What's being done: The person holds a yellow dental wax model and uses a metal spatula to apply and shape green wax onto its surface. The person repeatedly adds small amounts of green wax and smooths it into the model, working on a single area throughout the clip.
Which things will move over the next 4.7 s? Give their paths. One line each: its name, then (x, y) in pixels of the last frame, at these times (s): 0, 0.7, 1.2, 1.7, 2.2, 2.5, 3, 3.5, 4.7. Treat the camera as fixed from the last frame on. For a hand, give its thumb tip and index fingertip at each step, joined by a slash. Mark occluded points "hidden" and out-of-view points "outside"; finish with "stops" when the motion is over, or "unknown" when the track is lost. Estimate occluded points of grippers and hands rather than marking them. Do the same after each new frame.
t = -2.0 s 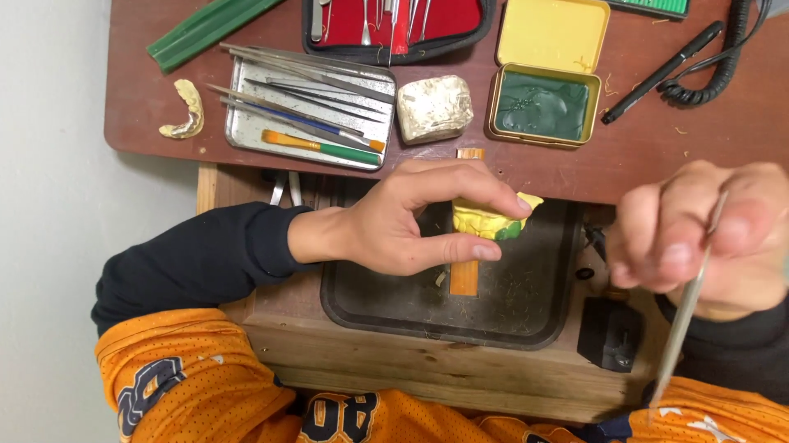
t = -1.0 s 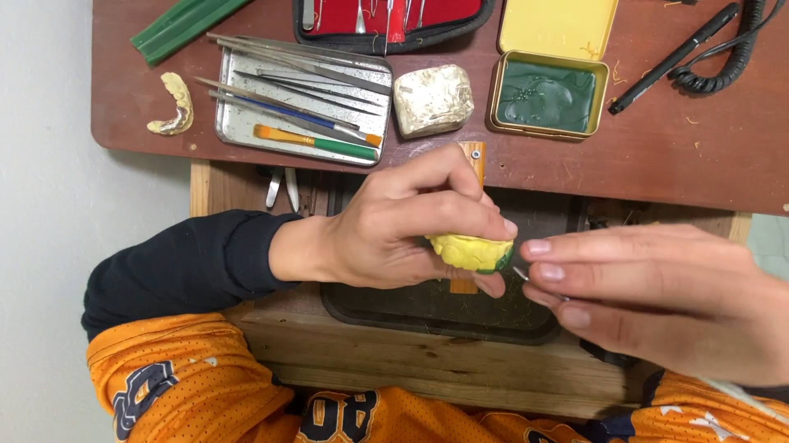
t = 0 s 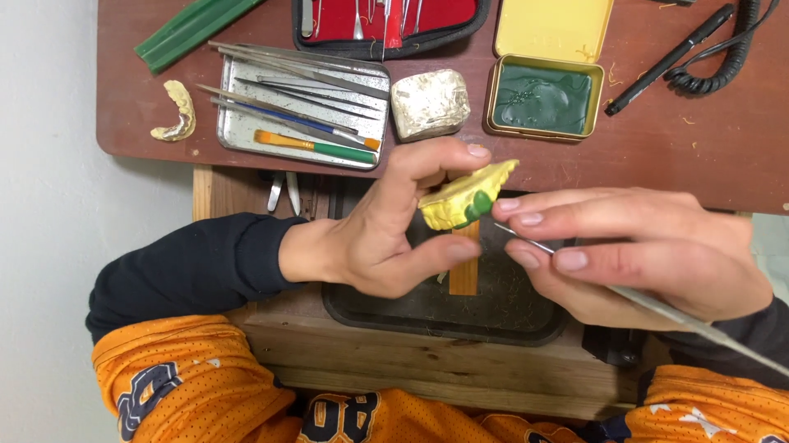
yellow dental model with green wax: (466, 198) (469, 203) (464, 214) (462, 221) (460, 223) (456, 222) (459, 224) (458, 229) (456, 232)
metal wax spatula: (641, 299) (661, 264) (659, 264) (655, 264) (651, 265) (647, 271) (648, 322) (674, 361) (675, 365)
left hand: (470, 231)/(471, 160) (475, 253)/(457, 218) (484, 256)/(464, 236) (488, 252)/(467, 236) (487, 252)/(464, 239) (481, 247)/(460, 238) (480, 251)/(460, 241) (472, 253)/(459, 246) (477, 260)/(464, 251)
right hand: (527, 254)/(540, 232) (531, 247)/(590, 250) (528, 245)/(579, 251) (525, 249)/(575, 258) (526, 257)/(571, 255) (515, 259)/(571, 262) (525, 269)/(552, 264) (537, 297)/(529, 256) (544, 299)/(531, 259)

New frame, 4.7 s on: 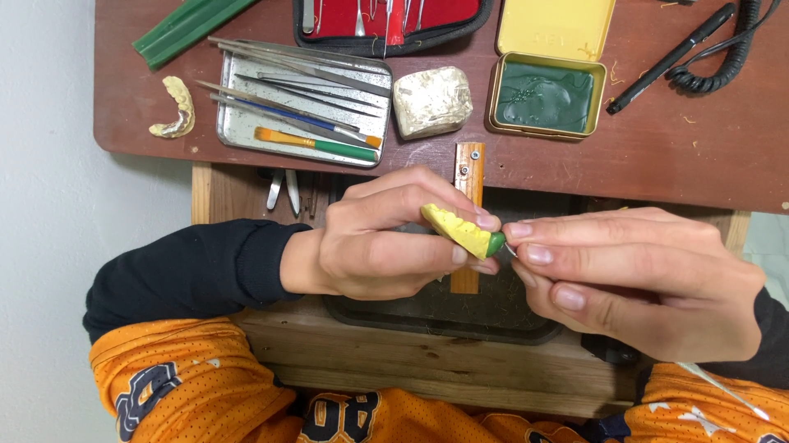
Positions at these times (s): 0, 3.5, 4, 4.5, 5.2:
yellow dental model with green wax: (462, 231) (510, 238) (510, 232) (486, 208) (491, 229)
metal wax spatula: (682, 364) hidden hidden hidden (654, 294)
left hand: (483, 259)/(470, 250) (498, 255)/(537, 233) (493, 246)/(539, 228) (491, 233)/(507, 198) (500, 267)/(512, 209)

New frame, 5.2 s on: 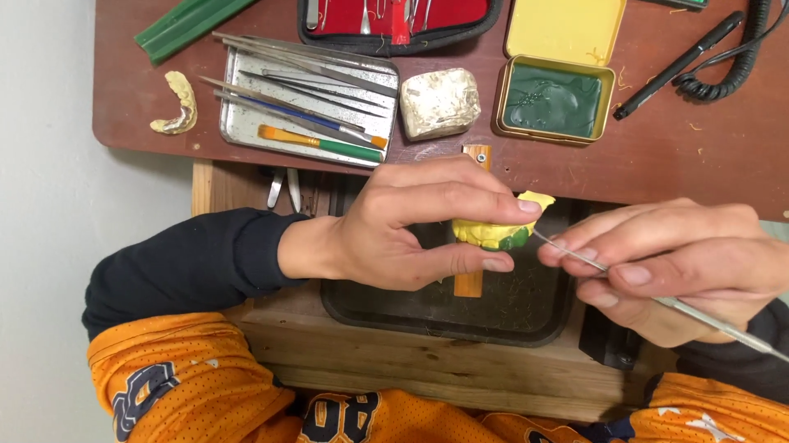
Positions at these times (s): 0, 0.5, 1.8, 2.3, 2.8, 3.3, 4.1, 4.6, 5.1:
yellow dental model with green wax: (501, 231) (505, 250) stops
metal wax spatula: (666, 300) (660, 323) (658, 319) (656, 316) (656, 317) (657, 318) (660, 324) stops
left hand: (508, 270)/(524, 212) (509, 279)/(525, 232) stops
right hand: (584, 293)/(614, 275) (589, 302)/(577, 270) (600, 305)/(567, 268) (567, 288)/(603, 285) (573, 290)/(585, 279) (583, 299)/(574, 269) (600, 304)/(569, 273) stops

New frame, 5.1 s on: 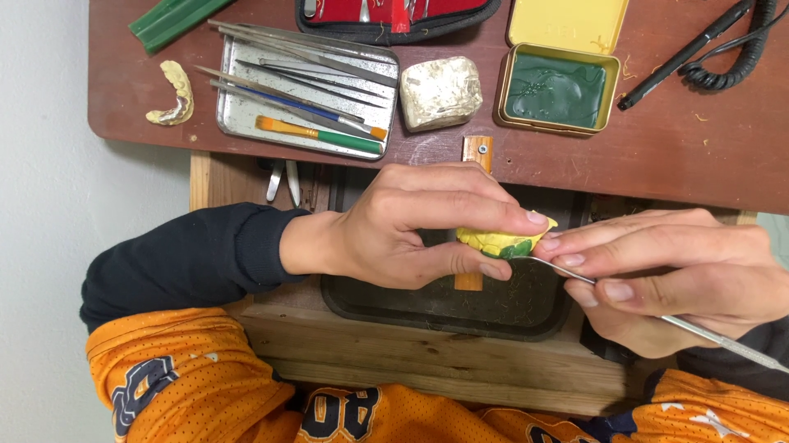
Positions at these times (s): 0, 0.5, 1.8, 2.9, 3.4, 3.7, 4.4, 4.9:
metal wax spatula: (666, 317) (667, 315) (715, 229) (670, 317) (669, 330) (670, 332) (674, 333) (684, 340)
left hand: (511, 275)/(531, 222) (509, 276)/(531, 220) (499, 265)/(530, 211) (499, 262)/(530, 210) (503, 268)/(533, 213) stops
right hand: (601, 297)/(572, 267) (609, 298)/(571, 266) (748, 241)/(690, 269) (589, 280)/(608, 273) (612, 295)/(569, 261) (607, 298)/(573, 262) (614, 301)/(571, 266) (600, 313)/(589, 273)

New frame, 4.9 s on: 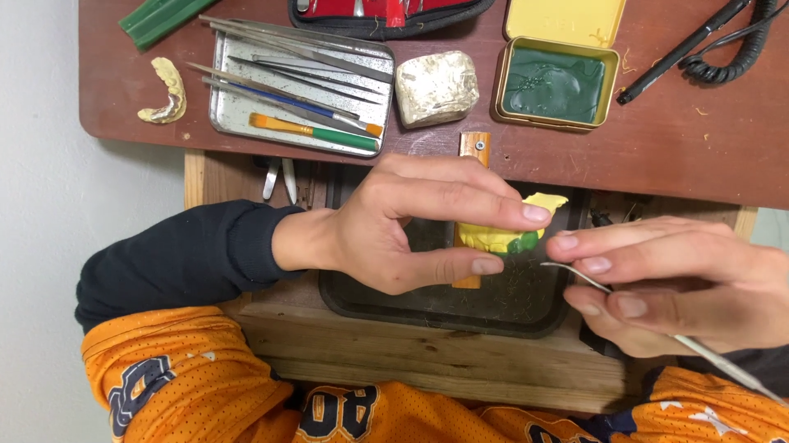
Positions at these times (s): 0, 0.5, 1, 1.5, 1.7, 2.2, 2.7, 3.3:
metal wax spatula: (682, 338) (659, 374) (659, 376) (659, 375) (660, 377) (664, 381) (664, 380) (664, 359)
left hand: (499, 267)/(527, 220) (504, 267)/(525, 214) (503, 266)/(524, 215) (505, 267)/(526, 213) (505, 269)/(527, 215) (506, 269)/(528, 215) (506, 268)/(528, 213) (508, 271)/(530, 203)
right hand: (598, 311)/(586, 271) (584, 305)/(574, 267) (570, 311)/(572, 268) (564, 297)/(577, 262) (564, 310)/(571, 267) (564, 310)/(567, 270) (564, 309)/(572, 270) (591, 308)/(581, 262)

